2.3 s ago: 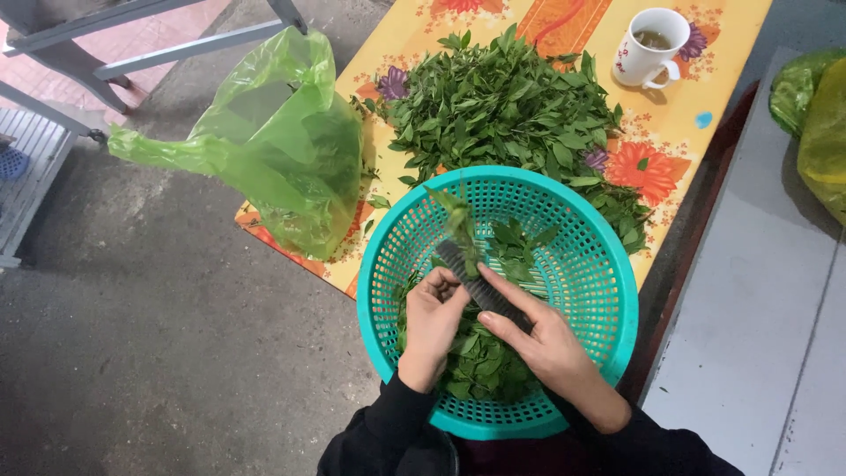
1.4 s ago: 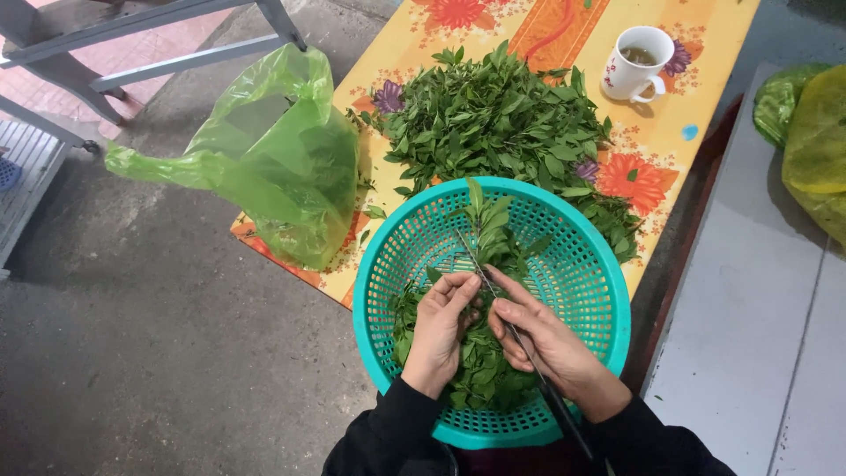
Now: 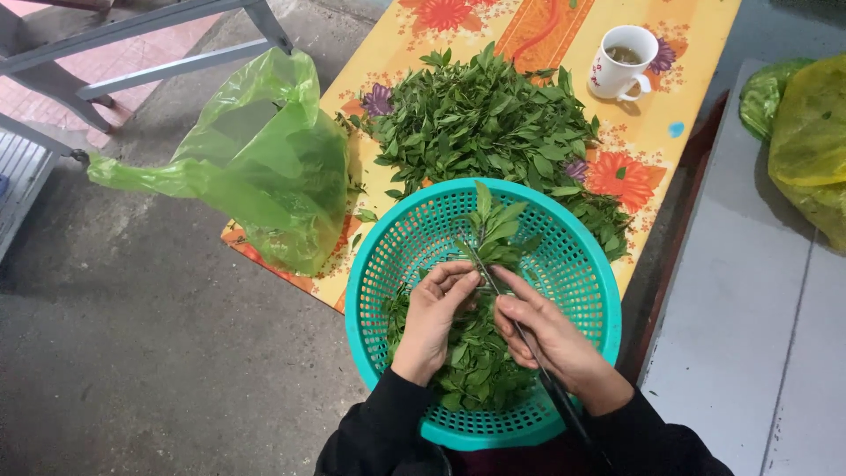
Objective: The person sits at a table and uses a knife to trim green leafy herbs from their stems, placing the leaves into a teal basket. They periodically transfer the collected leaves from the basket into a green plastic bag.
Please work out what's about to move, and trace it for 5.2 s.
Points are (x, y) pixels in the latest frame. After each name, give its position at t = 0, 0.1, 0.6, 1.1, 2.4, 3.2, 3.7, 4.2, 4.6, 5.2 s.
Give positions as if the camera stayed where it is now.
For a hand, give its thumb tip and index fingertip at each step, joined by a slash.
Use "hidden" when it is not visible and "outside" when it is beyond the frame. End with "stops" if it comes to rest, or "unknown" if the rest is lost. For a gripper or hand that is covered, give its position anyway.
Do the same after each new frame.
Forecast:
ridged knife with black handle: (531, 350) (532, 352) (526, 347) (533, 351) (539, 342) (597, 338) (595, 342) (493, 382) (511, 367) (569, 343)
leafy herb sprig: (492, 235) (495, 236) (498, 239) (491, 237) (517, 255) hidden hidden hidden hidden hidden
leafy herb sprig: hidden hidden hidden hidden hidden hidden (453, 315) (438, 282) (488, 266) hidden
left hand: (477, 275)/(473, 267) (480, 275)/(473, 266) (481, 274)/(478, 269) (483, 275)/(474, 265) (472, 275)/(470, 273) (470, 292)/(468, 288) (441, 329)/(443, 316) (374, 280)/(361, 278) (432, 294)/(411, 291) (426, 241)/(433, 239)
right hand: (502, 301)/(489, 269) (497, 304)/(491, 272) (508, 298)/(509, 261) (497, 296)/(490, 259) (510, 283)/(510, 318) (585, 249)/(570, 295) (577, 246)/(568, 300) (453, 351)/(427, 311) (469, 304)/(458, 306) (549, 261)/(540, 296)

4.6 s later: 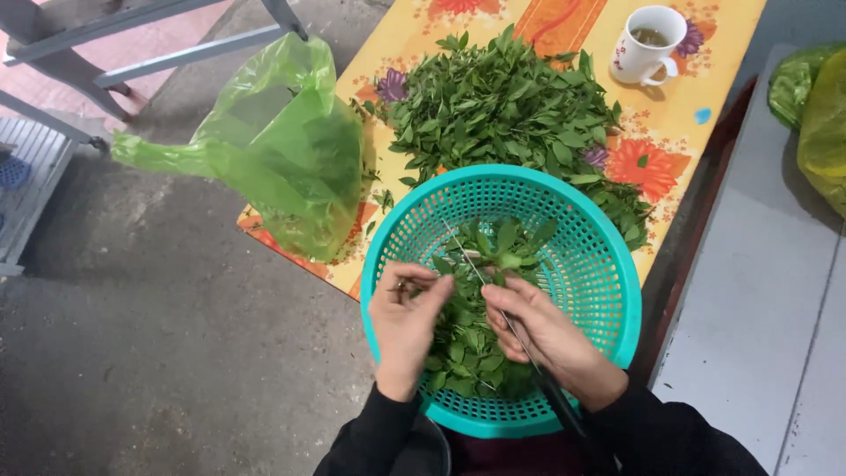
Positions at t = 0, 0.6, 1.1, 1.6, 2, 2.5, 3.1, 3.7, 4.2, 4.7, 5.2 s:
ridged knife with black handle: (529, 352) (587, 330) (597, 341) (576, 334) (583, 336) (580, 327) (578, 320) (583, 324) (558, 328) (614, 315) (673, 334)
leafy herb sprig: hidden hidden (478, 238) (515, 256) (515, 252) (518, 253) (505, 280) (515, 259) (545, 248) hidden hidden
left hand: (451, 278)/(430, 275) (443, 226)/(450, 225) (465, 245)/(456, 240) (496, 277)/(493, 250) (518, 293)/(509, 257) (515, 277)/(508, 253) (499, 311)/(491, 264) (511, 272)/(510, 262) (509, 268)/(515, 268) (364, 214)/(367, 207) (531, 298)/(530, 304)
right hand: (487, 289)/(476, 291) (569, 247)/(559, 283) (579, 264)/(568, 306) (552, 260)/(539, 302) (572, 257)/(554, 302) (580, 276)/(566, 324) (578, 257)/(561, 298) (579, 257)/(565, 301) (540, 295)/(522, 291) (589, 225)/(578, 272) (672, 242)/(649, 288)

